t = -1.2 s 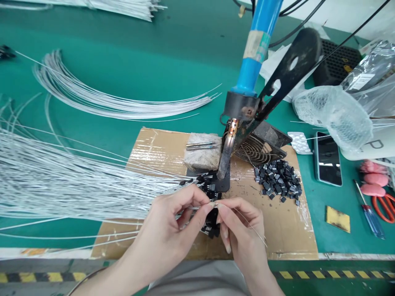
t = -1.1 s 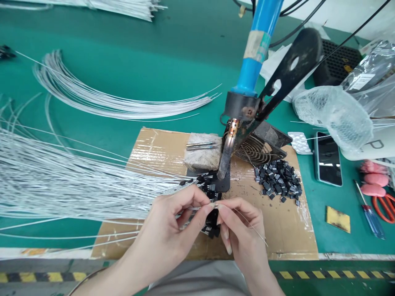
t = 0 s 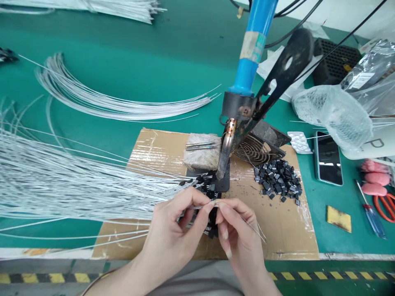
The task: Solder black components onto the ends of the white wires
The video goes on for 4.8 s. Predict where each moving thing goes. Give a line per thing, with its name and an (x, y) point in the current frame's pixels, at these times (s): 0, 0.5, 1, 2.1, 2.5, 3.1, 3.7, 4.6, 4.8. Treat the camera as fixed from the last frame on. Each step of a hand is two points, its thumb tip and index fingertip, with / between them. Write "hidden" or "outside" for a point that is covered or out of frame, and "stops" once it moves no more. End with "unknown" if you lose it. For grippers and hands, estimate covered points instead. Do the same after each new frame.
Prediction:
thin silver solder wire: (256, 225) (251, 228) (250, 229) (252, 227) (255, 230) (287, 233) (290, 236) (256, 224) (256, 225)
right hand: (222, 203)/(214, 209) (220, 205)/(215, 205) (219, 206)/(215, 208) (221, 205)/(216, 208) (229, 203)/(217, 203) (264, 192)/(263, 193) (264, 195)/(268, 198) (223, 199)/(221, 200) (226, 199)/(220, 198)

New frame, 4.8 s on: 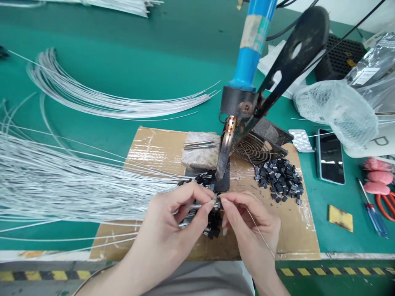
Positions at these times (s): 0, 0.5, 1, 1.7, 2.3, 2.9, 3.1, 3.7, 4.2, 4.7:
pair of white wires: (195, 206) (194, 195) (194, 187) stops
thin silver solder wire: (257, 227) (241, 204) (247, 223) (248, 222) (248, 223) (246, 224) (246, 225) stops
small black component: (219, 203) (220, 194) (220, 185) stops
left hand: (209, 201)/(214, 215) (208, 191)/(211, 202) (210, 182)/(213, 193) stops
right hand: (226, 200)/(220, 199) (248, 201)/(242, 214) (232, 198)/(234, 209) (230, 197)/(232, 208) (229, 196)/(231, 208) (228, 198)/(231, 208) (228, 198)/(230, 208) (228, 198)/(230, 209) (227, 197)/(230, 208) (225, 197)/(227, 207)

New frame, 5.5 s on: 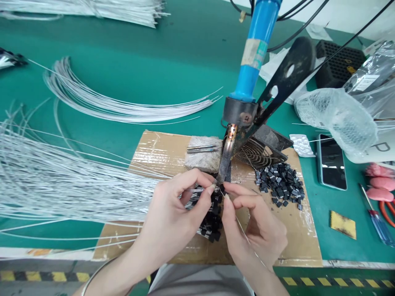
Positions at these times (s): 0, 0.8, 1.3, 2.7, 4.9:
thin silver solder wire: (245, 234) (244, 234) (245, 234) (251, 225) (282, 226)
left hand: (211, 187)/(215, 196) (209, 187)/(214, 198) (210, 188)/(214, 198) (205, 191)/(207, 201) (107, 185)/(95, 199)
right hand: (226, 201)/(227, 211) (226, 201)/(226, 209) (225, 200)/(227, 209) (256, 192)/(256, 198) (294, 213)/(272, 215)

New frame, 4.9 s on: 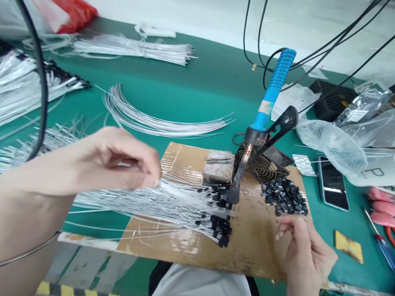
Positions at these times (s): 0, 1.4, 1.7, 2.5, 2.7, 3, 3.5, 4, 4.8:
pair of white wires: (167, 186) (197, 196) (197, 206) (211, 210) (211, 209) (211, 210) stops
thin silver solder wire: (285, 233) (263, 231) (249, 234) (267, 235) (263, 234) (258, 229) stops
right hand: (295, 220)/(277, 223) (247, 218)/(247, 237) (235, 221)/(232, 233) (249, 208)/(234, 211) (242, 207)/(231, 210) (235, 211)/(229, 210) (234, 210)/(230, 214) (236, 211)/(231, 217) (235, 211)/(229, 214)

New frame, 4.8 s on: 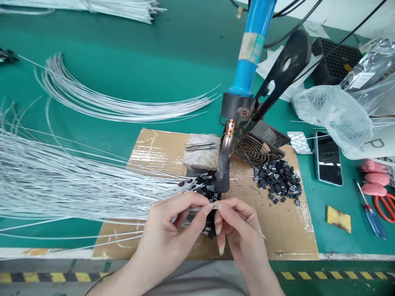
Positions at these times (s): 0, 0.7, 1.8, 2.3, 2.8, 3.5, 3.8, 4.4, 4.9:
thin silver solder wire: (252, 224) (252, 227) (255, 225) (254, 227) (252, 231) (315, 245) (302, 236) (260, 227) (257, 227)
right hand: (220, 206)/(215, 209) (225, 204)/(215, 204) (221, 207)/(217, 213) (221, 208)/(217, 209) (220, 203)/(209, 207) (283, 198)/(288, 202) (266, 202)/(270, 201) (223, 203)/(223, 202) (221, 202)/(219, 202)

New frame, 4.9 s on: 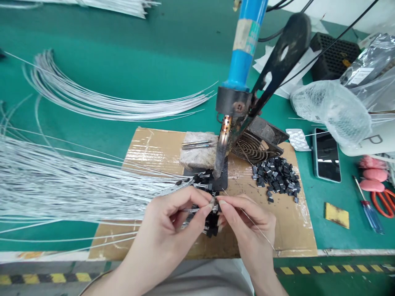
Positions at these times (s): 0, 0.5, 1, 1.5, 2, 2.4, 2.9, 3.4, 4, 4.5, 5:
pair of white wires: (193, 210) (193, 204) (192, 194) (191, 185) stops
thin silver solder wire: (256, 225) (238, 197) (248, 228) (247, 220) (248, 219) (248, 219) (248, 219) (246, 219) (245, 222) stops
small black component: (218, 205) (220, 202) (218, 190) (218, 183) stops
left hand: (208, 206)/(214, 219) (206, 200)/(212, 213) (207, 189)/(213, 200) (208, 182)/(212, 191) (206, 180)/(212, 189) (207, 180)/(213, 190) (207, 180)/(212, 189) (207, 181)/(211, 190) stops
right hand: (218, 201)/(216, 201) (244, 198)/(227, 184) (232, 203)/(233, 214) (228, 196)/(230, 207) (227, 197)/(230, 207) (229, 195)/(230, 206) (228, 195)/(230, 206) (227, 194)/(229, 207) (225, 196)/(227, 207) stops

